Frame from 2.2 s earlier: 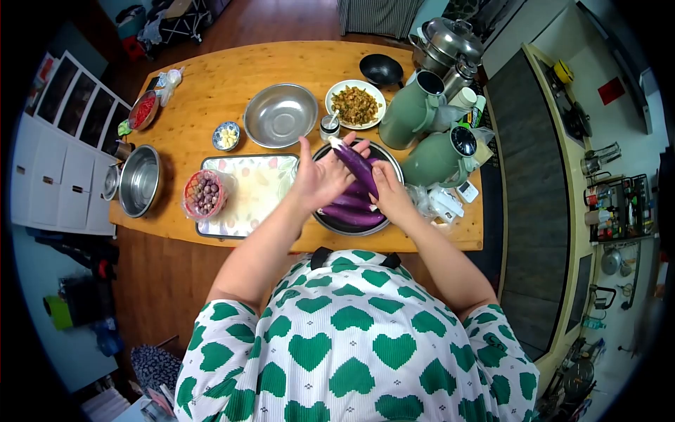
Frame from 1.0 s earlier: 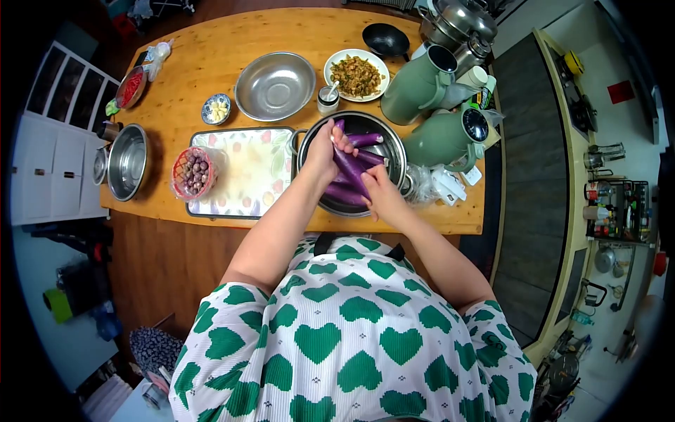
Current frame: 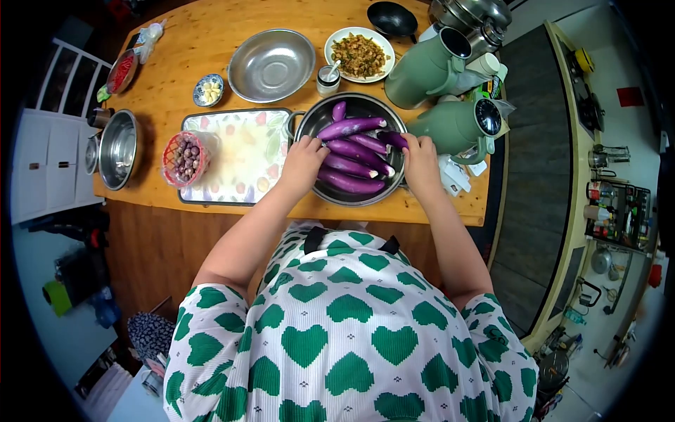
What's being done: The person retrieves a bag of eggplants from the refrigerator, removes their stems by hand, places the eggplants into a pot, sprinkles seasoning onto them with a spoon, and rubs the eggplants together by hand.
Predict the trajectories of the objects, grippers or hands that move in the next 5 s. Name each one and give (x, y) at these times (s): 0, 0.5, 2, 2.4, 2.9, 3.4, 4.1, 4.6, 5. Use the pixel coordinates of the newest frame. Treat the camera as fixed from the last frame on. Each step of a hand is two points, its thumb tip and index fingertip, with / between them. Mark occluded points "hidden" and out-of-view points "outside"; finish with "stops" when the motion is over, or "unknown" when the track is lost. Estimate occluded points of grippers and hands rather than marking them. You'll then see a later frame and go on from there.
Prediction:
thick purple eggplant: (356, 153) (360, 154) (370, 173) (366, 164) (374, 167) (370, 157) (353, 150) (350, 139) (367, 152)
plump purple eggplant: (350, 184) (350, 184) (350, 184) (350, 184) (350, 184) (350, 184) (350, 184) (356, 187) (342, 169)
left hand: (318, 160)/(326, 151) (320, 170)/(332, 154) (338, 167)/(345, 151) (338, 169)/(344, 157) (344, 159)/(357, 140) (350, 183)/(350, 184) (329, 165)/(325, 146) (329, 190)/(336, 174) (342, 181)/(343, 168)
right hand: (406, 150)/(406, 135) (379, 162)/(376, 150) (372, 172)/(375, 167) (380, 158)/(382, 150) (369, 178)/(374, 177) (356, 168)/(348, 160) (373, 155)/(380, 140) (374, 154)/(373, 143) (354, 184)/(346, 162)

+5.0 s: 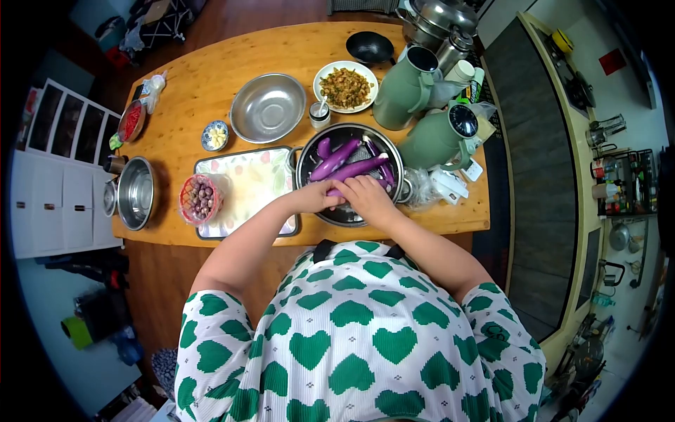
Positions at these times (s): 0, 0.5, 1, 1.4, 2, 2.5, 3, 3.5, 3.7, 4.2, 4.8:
long purple eggplant: (334, 160) (334, 160) (334, 160) (334, 160) (334, 160) (334, 160) (350, 185) (346, 187) (351, 181) (341, 186) (349, 167)
thick purple eggplant: (358, 168) (358, 168) (358, 168) (358, 168) (358, 168) (358, 168) (358, 168) (358, 168) (358, 168) (358, 168) (358, 190)
plump purple eggplant: (340, 193) (346, 195) (351, 189) (349, 184) (363, 185) (335, 189) (350, 160) stops
left hand: (341, 203)/(342, 192) (329, 202)/(333, 183) (356, 201)/(354, 198) (337, 195)/(339, 178) (334, 185)/(341, 170) (349, 192)/(341, 200) (332, 201)/(329, 183) (345, 198)/(347, 181) (342, 195)/(346, 173) (344, 195)/(352, 197) (338, 214)/(344, 194)
right hand: (353, 205)/(342, 186) (358, 211)/(360, 202) (359, 187)/(356, 180) (358, 196)/(355, 181) (364, 181)/(365, 188) (355, 181)/(351, 173) (369, 167)/(367, 154) (355, 197)/(343, 181) (354, 196)/(352, 188) (369, 171)/(367, 167) (375, 171)/(381, 158)

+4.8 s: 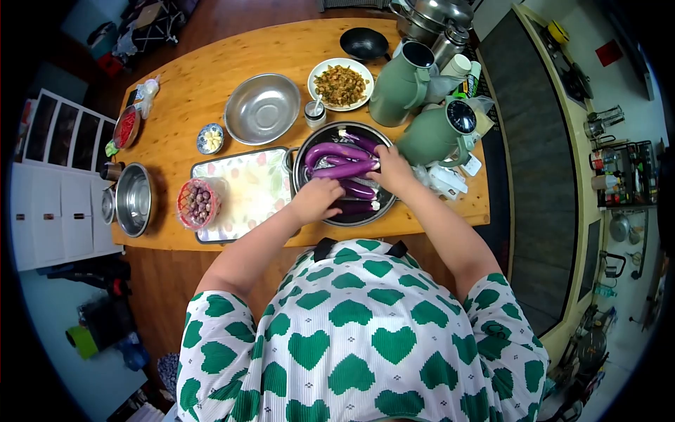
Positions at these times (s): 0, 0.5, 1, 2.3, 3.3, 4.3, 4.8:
long purple eggplant: (346, 170) (347, 169) (347, 169) (347, 169) (355, 180) (332, 149) (332, 149)
thick purple eggplant: (356, 190) (372, 174) hidden hidden hidden hidden hidden
deep purple eggplant: (352, 207) (340, 200) (354, 194) (354, 192) (351, 197) stops
left hand: (337, 214)/(342, 194) (343, 195)/(346, 195) (338, 201)/(344, 183) (348, 206)/(348, 179) (341, 185)/(344, 169) (339, 192)/(339, 155) (330, 192)/(337, 162)
right hand: (372, 170)/(378, 156) (353, 202)/(339, 182) (358, 208)/(364, 205) (366, 197)/(363, 181) (365, 198)/(360, 194) (352, 169)/(348, 158) (362, 163)/(360, 159)

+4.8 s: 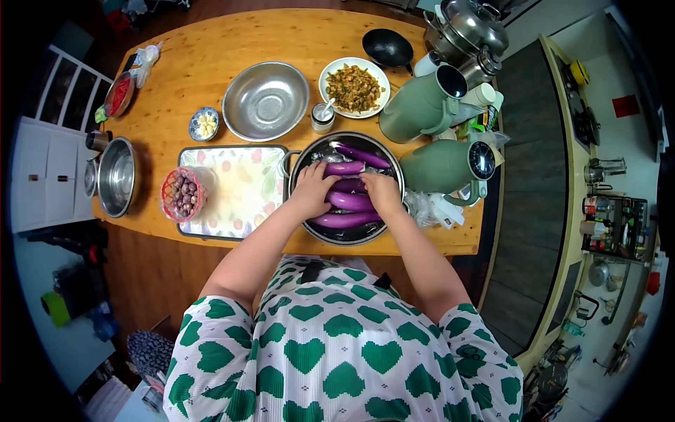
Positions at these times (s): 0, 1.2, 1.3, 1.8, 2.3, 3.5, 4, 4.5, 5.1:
dark slender eggplant: (363, 156) (357, 171) (356, 174) (354, 183) (360, 171) stops
curved purple eggplant: (343, 169) hidden hidden (333, 152) (338, 151) (352, 190) (343, 175) (354, 161) (348, 157)
left hand: (327, 207)/(339, 176) (339, 177)/(343, 162) (343, 182)/(342, 169) (342, 186)/(341, 175) (334, 168)/(335, 157) (336, 195)/(342, 183) (339, 190)/(335, 176) (335, 185)/(350, 164) (342, 204)/(343, 186)
right hand: (365, 181)/(363, 176) (357, 185)/(355, 163) (357, 187)/(357, 168) (354, 191)/(350, 183) (355, 160)/(347, 147) (366, 203)/(373, 200) (363, 174)/(358, 161) (357, 199)/(361, 181) (360, 206)/(354, 184)

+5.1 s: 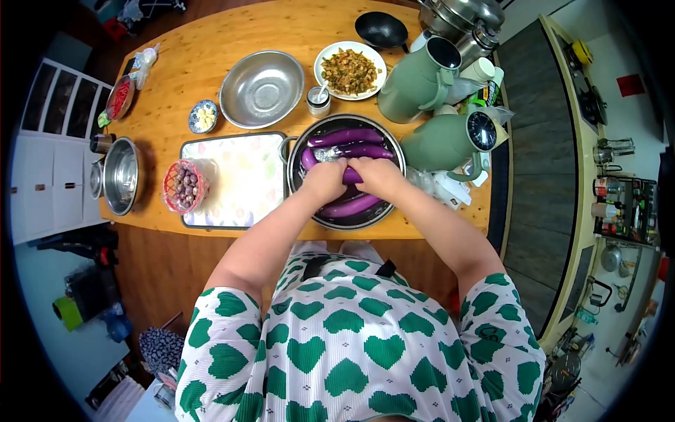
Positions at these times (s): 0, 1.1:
left hand: (341, 185)/(342, 167) (333, 160)/(340, 142)
right hand: (360, 187)/(353, 164) (355, 158)/(350, 141)

